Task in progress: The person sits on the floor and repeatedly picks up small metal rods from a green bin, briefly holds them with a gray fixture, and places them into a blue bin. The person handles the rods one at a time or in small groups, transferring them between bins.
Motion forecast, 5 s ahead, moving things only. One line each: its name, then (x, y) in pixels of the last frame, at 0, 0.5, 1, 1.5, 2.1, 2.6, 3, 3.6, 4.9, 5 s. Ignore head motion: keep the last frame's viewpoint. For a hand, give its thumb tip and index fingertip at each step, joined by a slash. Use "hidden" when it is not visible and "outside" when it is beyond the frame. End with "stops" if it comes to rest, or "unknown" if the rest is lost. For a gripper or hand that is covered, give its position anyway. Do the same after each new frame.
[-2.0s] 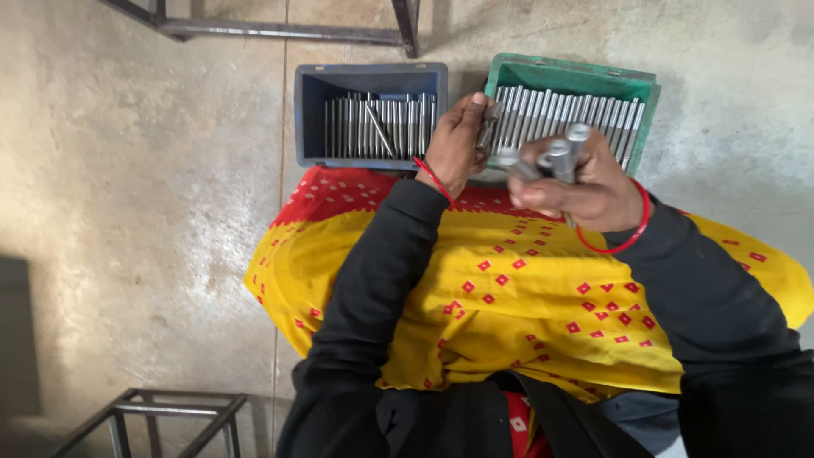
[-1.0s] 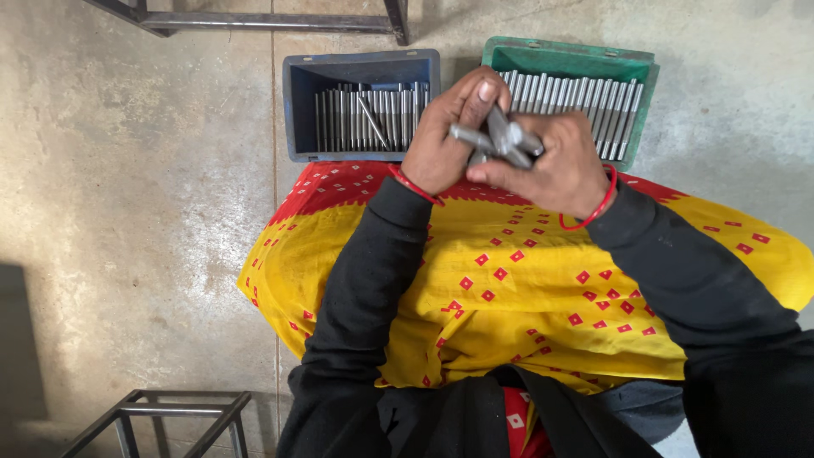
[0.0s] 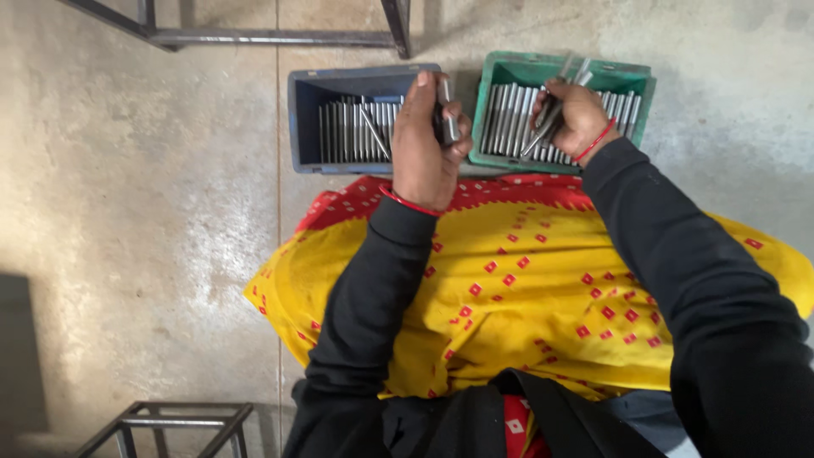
gray slotted metal gauge: (448, 111) (487, 138) (520, 134) (613, 166) (604, 178) (591, 200) (584, 209) (535, 163) (586, 126) (566, 127)
bunch of steel rods: (555, 108) (524, 127) (551, 119) (450, 105) (444, 119) hidden hidden hidden hidden hidden
bunch of steel rods: hidden hidden hidden hidden hidden hidden hidden hidden (679, 71) (643, 105)
left hand: (421, 81)/(444, 87) (461, 96)/(484, 109) (491, 95)/(510, 101) (597, 123)/(609, 137) (586, 138)/(602, 155) (574, 159)/(591, 172) (568, 165)/(587, 179) (506, 153)/(516, 148) (573, 103)/(586, 109) (556, 105)/(574, 112)
right hand: (549, 71)/(547, 76) (512, 110)/(512, 110) (543, 101)/(536, 100) (437, 109)/(457, 100) (433, 142)/(421, 121) (458, 161)/(465, 146) (462, 138)/(454, 108) (562, 92)/(572, 80) (690, 59)/(670, 67) (655, 105)/(641, 105)

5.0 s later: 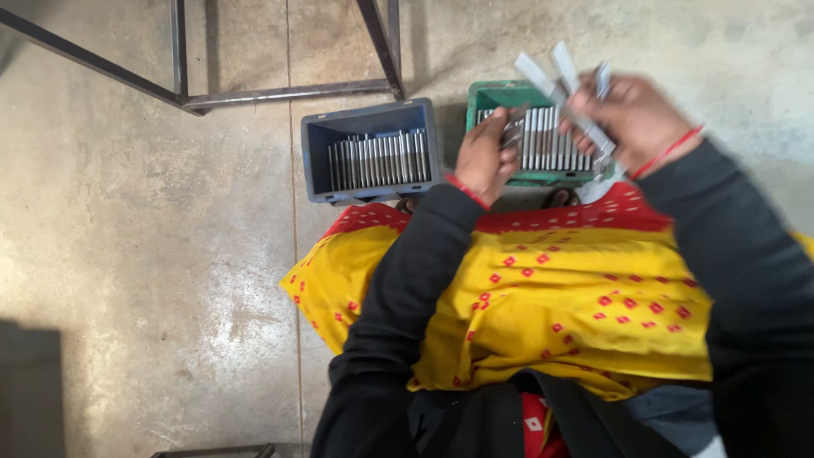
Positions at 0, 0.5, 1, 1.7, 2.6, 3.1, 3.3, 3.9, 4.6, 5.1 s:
gray slotted metal gauge: (514, 131) (502, 163) (487, 172) (502, 177) (518, 216) (485, 173) (493, 170) (504, 174) (488, 171) (480, 159)
bunch of steel rods: (571, 98) (521, 157) (530, 152) (521, 160) (561, 146) (530, 151) (525, 158) (538, 170) (519, 159) (562, 141)
left hand: (501, 112)/(519, 116) (487, 138)/(503, 146) (479, 147)/(490, 161) (491, 145)/(506, 168) (536, 178)/(535, 191) (474, 145)/(492, 145) (480, 143)/(496, 157) (496, 141)/(506, 147) (474, 135)/(494, 147) (458, 131)/(477, 143)
right hand: (581, 96)/(570, 99) (522, 165)/(518, 167) (521, 166)/(520, 151) (508, 186)/(511, 172) (551, 147)/(530, 117) (530, 162)/(519, 147) (519, 172)/(512, 165) (522, 175)/(512, 153) (522, 170)/(517, 167) (530, 135)/(535, 147)

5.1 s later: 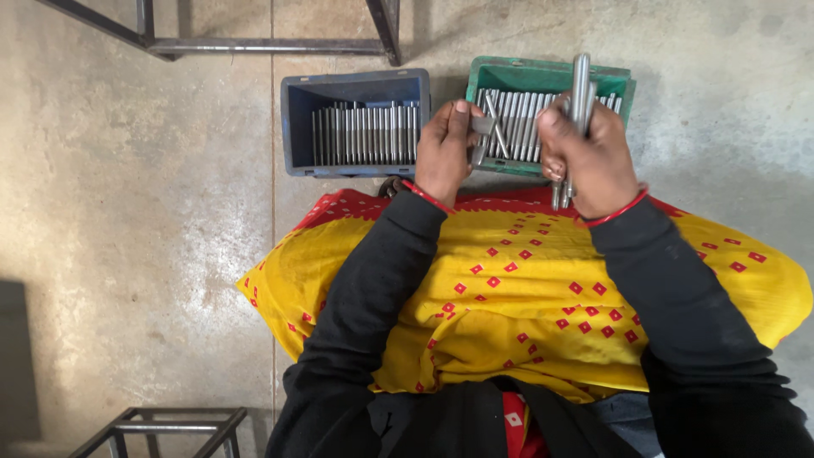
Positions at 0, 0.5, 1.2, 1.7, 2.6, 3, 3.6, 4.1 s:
gray slotted metal gauge: (481, 139) (491, 152) (498, 149) (432, 132) (463, 175) (463, 180) (521, 207) (499, 230)
bunch of steel rods: (572, 131) (536, 154) (525, 143) (570, 127) (538, 136) (543, 124) (394, 137) (391, 145)
left hand: (461, 106)/(479, 121) (493, 106)/(497, 124) (490, 101)/(509, 121) (400, 98)/(428, 103) (434, 133)/(459, 144) (432, 139)/(458, 147) (493, 163)/(524, 177) (471, 183)/(500, 192)
right hand: (538, 122)/(542, 134) (529, 143)/(512, 135) (507, 163)/(512, 165) (562, 98)/(560, 114) (524, 120)/(521, 120) (532, 115)/(531, 108) (379, 129)/(382, 114) (371, 155)/(381, 136)

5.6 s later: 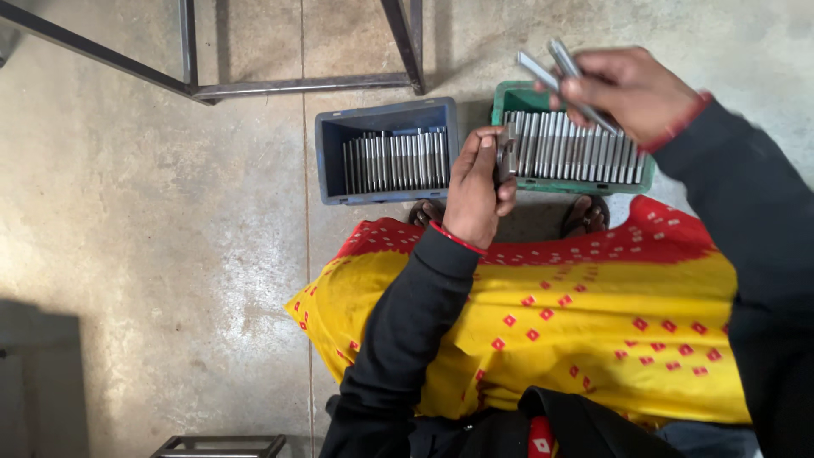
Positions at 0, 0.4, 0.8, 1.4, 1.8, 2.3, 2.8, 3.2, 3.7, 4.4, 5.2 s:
gray slotted metal gauge: (505, 154) (507, 174) (507, 170) (506, 174) (482, 160) (493, 169) (509, 156) (516, 141) (517, 154) (516, 166) (520, 179)
bunch of steel rods: (567, 87) (527, 164) (563, 160) (526, 164) (585, 125) (543, 135) (549, 130) (579, 97) (564, 121) (572, 154) (543, 181)
left hand: (486, 139)/(505, 137) (492, 152)/(510, 157) (490, 148)/(509, 154) (493, 150)/(509, 159) (461, 139)/(481, 142) (470, 144)/(489, 144) (494, 153)/(501, 137) (495, 138)/(506, 131) (497, 148)/(505, 144) (489, 154)/(515, 149) (504, 157)/(526, 165)
right hand: (574, 92)/(554, 89) (531, 174)/(525, 168) (525, 178)/(559, 176) (518, 178)/(521, 173) (569, 105)/(564, 114) (526, 141)/(541, 125) (536, 140)/(553, 102) (556, 79)/(556, 91) (528, 149)/(539, 126) (555, 155)/(538, 133) (514, 212)/(536, 198)

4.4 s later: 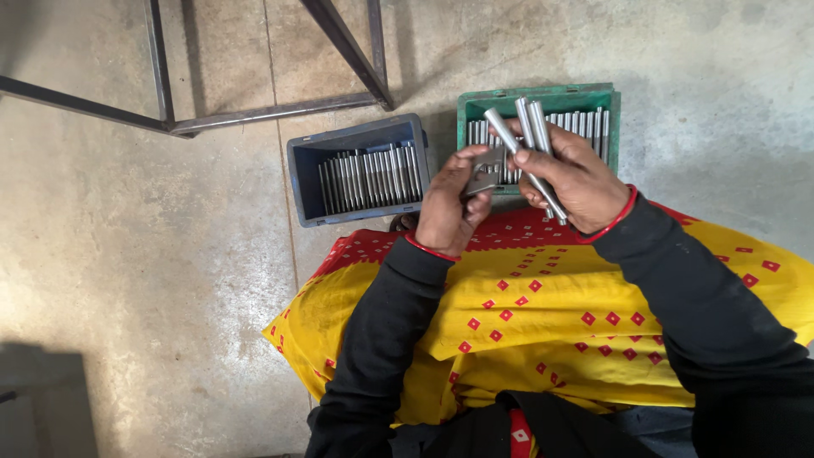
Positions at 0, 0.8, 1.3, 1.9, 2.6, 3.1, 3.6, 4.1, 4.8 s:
gray slotted metal gauge: (483, 170) (487, 184) (480, 192) (476, 179) (470, 180) (479, 187) (449, 176) (460, 203) (568, 222)
bunch of steel rods: (533, 156) (508, 185) (507, 172) (512, 168) (518, 176) (503, 177) (572, 113) (522, 138) (464, 137)
left hand: (456, 161)/(481, 154) (469, 163)/(492, 169) (465, 163)/(487, 167) (461, 161)/(479, 164) (453, 152)/(468, 159) (459, 158)/(483, 171) (424, 151)/(445, 152) (431, 171)/(457, 175) (544, 182)/(574, 199)
right hand: (516, 159)/(499, 138) (482, 218)/(504, 202) (505, 202)/(494, 175) (482, 202)/(508, 170) (500, 176)/(494, 168) (494, 197)/(493, 180) (558, 98)/(554, 111) (505, 139)/(505, 143) (454, 136)/(448, 123)

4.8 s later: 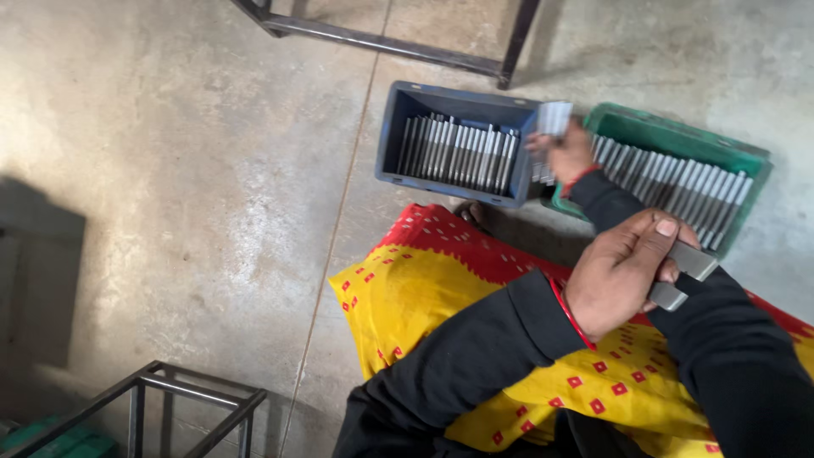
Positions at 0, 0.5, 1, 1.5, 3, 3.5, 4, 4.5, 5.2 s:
gray slotted metal gauge: (678, 274) (644, 285) (659, 310) (644, 285) (626, 200) (596, 209) (614, 220) (584, 198) (629, 237)
bunch of steel rods: (549, 140) (474, 157) (475, 157) hidden hidden hidden hidden hidden hidden
bunch of steel rods: hidden hidden hidden hidden (743, 155) (641, 218) (631, 232) (690, 205) hidden
left hand: (670, 222)/(693, 252) (625, 227)/(657, 258) (638, 246)/(668, 283) (625, 228)/(654, 251) (615, 161)/(637, 170) (594, 177)/(608, 194) (613, 175)/(627, 198) (575, 162)/(590, 181) (627, 199)/(633, 207)
right hand: (539, 134)/(539, 119) (471, 165)/(483, 141) (461, 172)/(487, 136) (503, 150)/(509, 136) (751, 136)/(734, 110) (623, 231)/(619, 224) (593, 256)/(618, 244) (659, 199)/(647, 203) (555, 208)/(571, 210)

